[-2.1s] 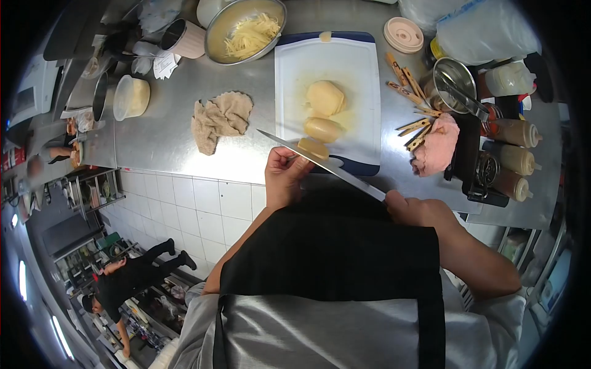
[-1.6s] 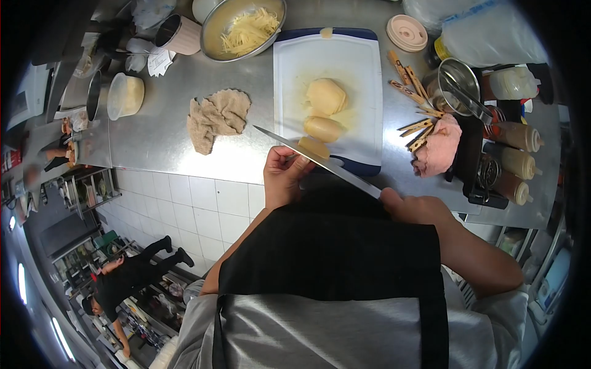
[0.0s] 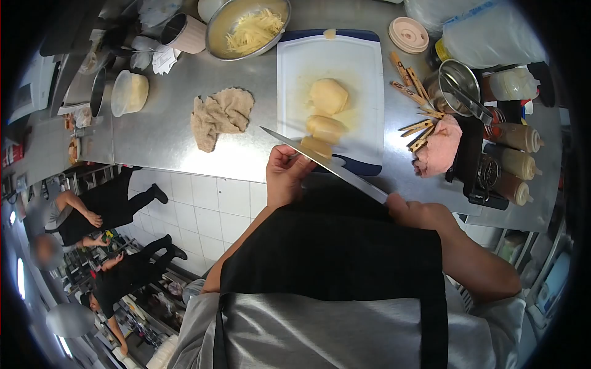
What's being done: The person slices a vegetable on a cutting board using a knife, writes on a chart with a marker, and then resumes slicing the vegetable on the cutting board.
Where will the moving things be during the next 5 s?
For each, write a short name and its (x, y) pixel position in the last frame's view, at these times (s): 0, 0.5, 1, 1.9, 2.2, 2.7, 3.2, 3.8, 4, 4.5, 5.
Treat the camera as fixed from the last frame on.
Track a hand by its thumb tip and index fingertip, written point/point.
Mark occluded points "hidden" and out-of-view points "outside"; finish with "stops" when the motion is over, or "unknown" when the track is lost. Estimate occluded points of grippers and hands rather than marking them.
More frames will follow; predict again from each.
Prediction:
long knife with orange handle: (343, 173) (333, 165) (324, 146) (382, 120) (393, 123) (407, 131) (404, 138) (405, 130) (404, 130) (408, 126) (393, 131)
peeled ginger chunk: (315, 150) (314, 149) (314, 149) (290, 157) (281, 160) (281, 160) (281, 160) (281, 160) (281, 160) (281, 160) (282, 155)
small bunch of ginger slices: (326, 128) (326, 128) (326, 128) (327, 128) (333, 130) (336, 134) (331, 128) (326, 128) (326, 126) (314, 132) (314, 102)
left hand: (307, 155)/(295, 149) (307, 154)/(294, 148) (308, 152)/(300, 146) (315, 136)/(308, 122) (325, 118)/(316, 113) (325, 137)/(328, 134) (324, 114)/(314, 112) (327, 133)/(307, 122) (329, 133)/(309, 117) (319, 143)/(309, 128) (317, 111)/(306, 95)
right hand: (393, 228)/(395, 208) (382, 221)/(388, 201) (372, 184)/(368, 169) (401, 192)/(412, 174) (408, 201)/(419, 180) (427, 207)/(437, 186) (431, 204)/(438, 180) (432, 202)/(438, 176) (429, 200)/(435, 175) (422, 206)/(432, 186) (402, 209)/(416, 192)

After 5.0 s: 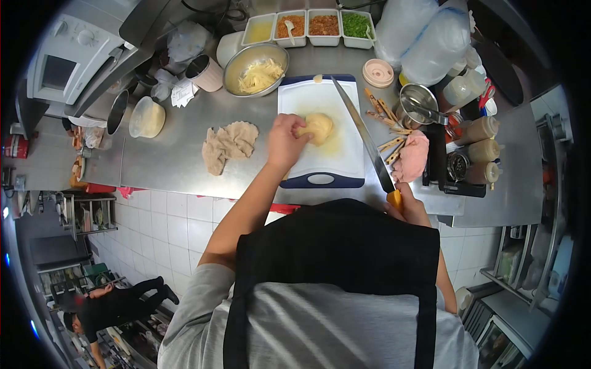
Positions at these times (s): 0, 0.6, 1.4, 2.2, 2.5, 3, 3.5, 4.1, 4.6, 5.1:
long knife with orange handle: (368, 143) (327, 167) (328, 169) (339, 170) (337, 174) (359, 140) (338, 168) (333, 171) (336, 175) (334, 169)
peeled ginger chunk: (282, 167) (283, 164) (305, 157) (306, 156) (312, 145) (313, 146) (303, 158) (298, 160) stops
left hand: (309, 136)/(301, 124) (289, 168)/(275, 163) (299, 159)/(291, 156) (303, 160)/(292, 156) (302, 160)/(292, 157) (315, 159)/(306, 134) (301, 168)/(298, 147) (298, 160)/(288, 153) stops
right hand: (385, 206)/(394, 190) (356, 201)/(361, 185) (368, 203)/(371, 192) (389, 211)/(391, 196) (389, 211)/(389, 195) (400, 189)/(399, 170) (378, 201)/(382, 191) (378, 209)/(381, 197) (390, 213)/(388, 199) (386, 210)/(385, 198)

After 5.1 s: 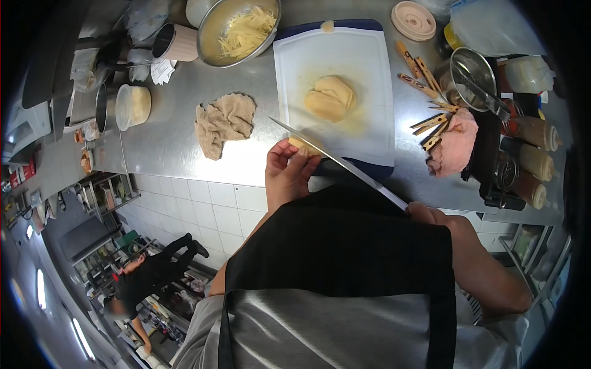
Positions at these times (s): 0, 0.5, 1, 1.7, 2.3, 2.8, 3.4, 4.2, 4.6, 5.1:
long knife with orange handle: (355, 171) (354, 179) (349, 176) (330, 159) (339, 167) (346, 177) (337, 169) (331, 162) (342, 175) (334, 169)
right hand: (413, 236)/(415, 221) (413, 239)/(413, 217) (410, 237)/(410, 212) (379, 215)/(382, 192) (394, 224)/(396, 203) (407, 238)/(407, 216) (395, 229)/(394, 204) (387, 216)/(388, 195) (399, 238)/(400, 213) (388, 231)/(390, 205)

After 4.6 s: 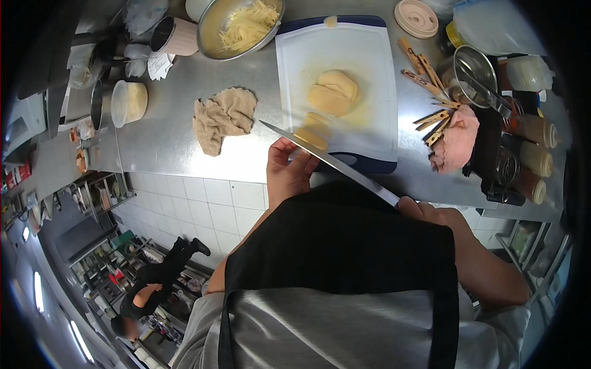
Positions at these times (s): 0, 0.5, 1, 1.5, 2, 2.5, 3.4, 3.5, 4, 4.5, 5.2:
long knife with orange handle: (347, 170) (339, 164) (320, 146) (326, 146) (344, 173) (340, 169) (314, 139) (314, 139) (338, 173) (338, 174) (332, 166)
right hand: (405, 232)/(406, 208) (395, 226)/(396, 200) (367, 198)/(372, 177) (375, 194)/(378, 180) (400, 238)/(404, 217) (393, 232)/(395, 208) (360, 184)/(363, 170) (362, 183)/(365, 170) (392, 237)/(398, 215) (391, 240)/(395, 213) (381, 226)/(386, 202)

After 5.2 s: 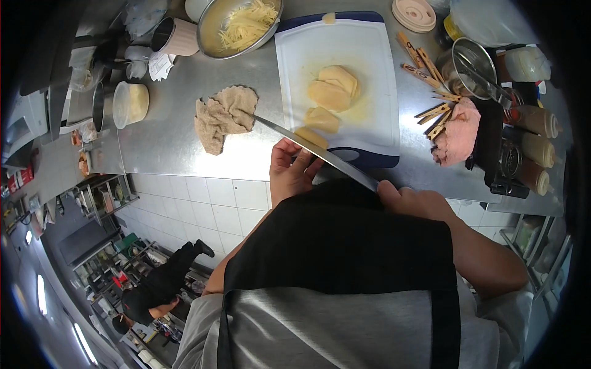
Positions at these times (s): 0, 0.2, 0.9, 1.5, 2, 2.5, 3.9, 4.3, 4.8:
long knife with orange handle: (334, 161) (329, 156) (349, 144) (380, 121) (402, 136) (357, 133) (403, 179) (424, 159) (429, 149)
peeled ginger chunk: (310, 140) (310, 139) (306, 143) (308, 145) (309, 142) outside hidden hidden hidden
left hand: (305, 148)/(297, 140) (305, 146)/(297, 139) (302, 148)/(284, 130) (311, 153)/(300, 130) (320, 151)/(306, 140) outside (273, 185)/(266, 175) (319, 125)/(304, 109) (311, 127)/(310, 118)
right hand: (385, 220)/(389, 196) (380, 215)/(386, 192) (382, 185)/(386, 167) (416, 202)/(426, 183) (438, 201)/(442, 174) (408, 188)/(405, 156) (410, 240)/(421, 226) (435, 224)/(447, 207) (428, 218)/(441, 204)

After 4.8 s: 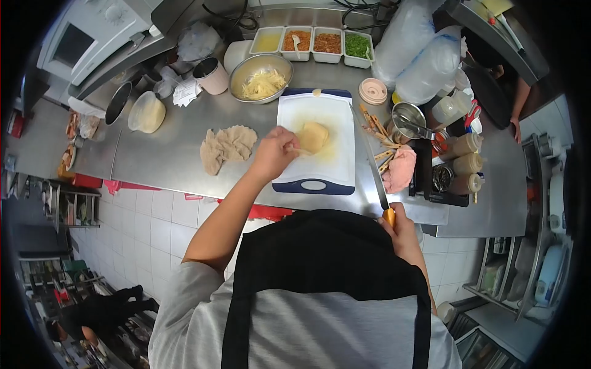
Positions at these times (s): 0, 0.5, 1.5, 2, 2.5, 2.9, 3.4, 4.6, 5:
long knife with orange handle: (375, 169) (377, 170) (371, 173) (373, 174) (374, 176) (375, 175) hidden (361, 186) (372, 192)
large stack of ginger slices: (315, 136) (315, 136) (315, 136) (317, 136) (316, 139) (312, 145) (307, 145) (297, 144) (298, 145)
left hand: (296, 156)/(297, 148) (299, 147)/(306, 134) (303, 149)/(305, 137) (314, 140)/(326, 121) (323, 144)/(333, 131) (324, 144)/(330, 135) (315, 136)/(323, 125) (304, 140)/(310, 126) (305, 142)/(311, 132)

